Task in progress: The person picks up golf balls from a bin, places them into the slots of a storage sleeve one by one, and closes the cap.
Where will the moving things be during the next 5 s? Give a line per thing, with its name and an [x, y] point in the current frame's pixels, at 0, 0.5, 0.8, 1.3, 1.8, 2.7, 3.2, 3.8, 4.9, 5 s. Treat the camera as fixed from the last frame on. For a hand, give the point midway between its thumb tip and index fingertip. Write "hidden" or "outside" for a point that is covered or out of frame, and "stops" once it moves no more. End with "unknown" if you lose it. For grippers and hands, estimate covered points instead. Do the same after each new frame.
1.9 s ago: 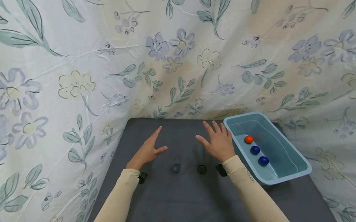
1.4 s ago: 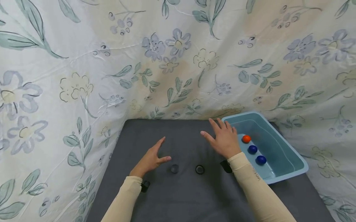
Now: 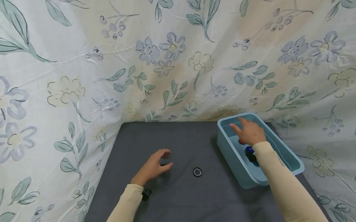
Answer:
orange golf ball: hidden hidden hidden hidden hidden [243, 129] [235, 126] [218, 132] [183, 155] [183, 156]
clear plastic ball sleeve: [166, 162] [166, 162] [165, 161] [165, 159] [164, 159] [169, 160] [171, 160] [173, 161] stops
left hand: [173, 160] [173, 160] [173, 159] [173, 158] [171, 157] [177, 158] [180, 159] [182, 159] [185, 160] [186, 160]
right hand: [237, 121] [239, 129] [241, 133] [243, 139] [243, 142] [244, 132] [235, 128] [218, 133] [182, 156] [181, 157]

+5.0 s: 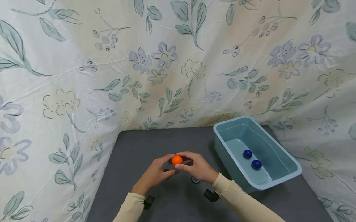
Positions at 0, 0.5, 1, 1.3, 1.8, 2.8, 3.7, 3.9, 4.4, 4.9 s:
orange golf ball: [177, 160] [166, 170] [165, 171] [165, 171] [165, 171] hidden [163, 172] stops
blue golf ball: [247, 154] [247, 154] [247, 154] [247, 154] [247, 154] hidden [243, 149] [243, 147] [236, 141] [229, 138]
right hand: [176, 161] [184, 152] [212, 134] [225, 129] [237, 136] [248, 151] [248, 153] [247, 151] [237, 143] [230, 140]

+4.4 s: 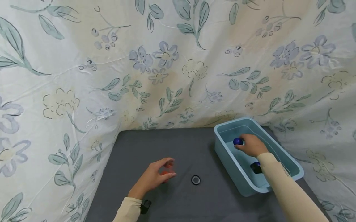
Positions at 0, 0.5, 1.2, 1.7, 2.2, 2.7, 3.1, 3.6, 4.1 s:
blue golf ball: [238, 142] [231, 140] [207, 144] [191, 153] [180, 160] [178, 162] [172, 172] stops
right hand: [239, 144] [232, 141] [208, 145] [192, 154] [180, 161] [177, 163] [185, 153] [207, 139] [231, 132]

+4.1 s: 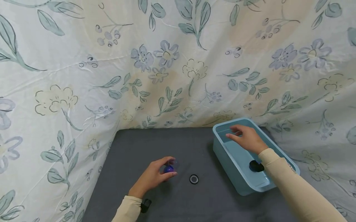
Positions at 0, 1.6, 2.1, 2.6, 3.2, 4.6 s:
blue golf ball: [254, 167] [254, 167] hidden hidden [239, 148] [210, 143]
right hand: [230, 132] [253, 158] [258, 168] unknown

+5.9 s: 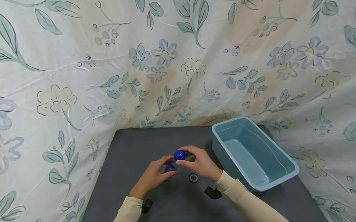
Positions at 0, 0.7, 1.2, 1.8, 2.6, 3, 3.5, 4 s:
blue golf ball: [170, 169] [172, 170] [170, 172] [170, 173] [169, 176] [170, 177] [168, 176] hidden
blue golf ball: [179, 156] [173, 165] [170, 166] [169, 170] [169, 170] [170, 171] hidden hidden
clear plastic ball sleeve: [171, 167] [172, 169] [170, 170] [169, 174] stops
round black cap: [194, 178] [194, 178] [194, 178] [192, 177] [189, 169] [182, 163] [169, 165] [168, 169]
left hand: [177, 166] [178, 166] [175, 168] [174, 172] [172, 165] [172, 163] [168, 162] [168, 167]
right hand: [178, 158] [181, 156] [187, 164] [190, 174] [187, 170] [180, 164] [171, 170] [168, 170]

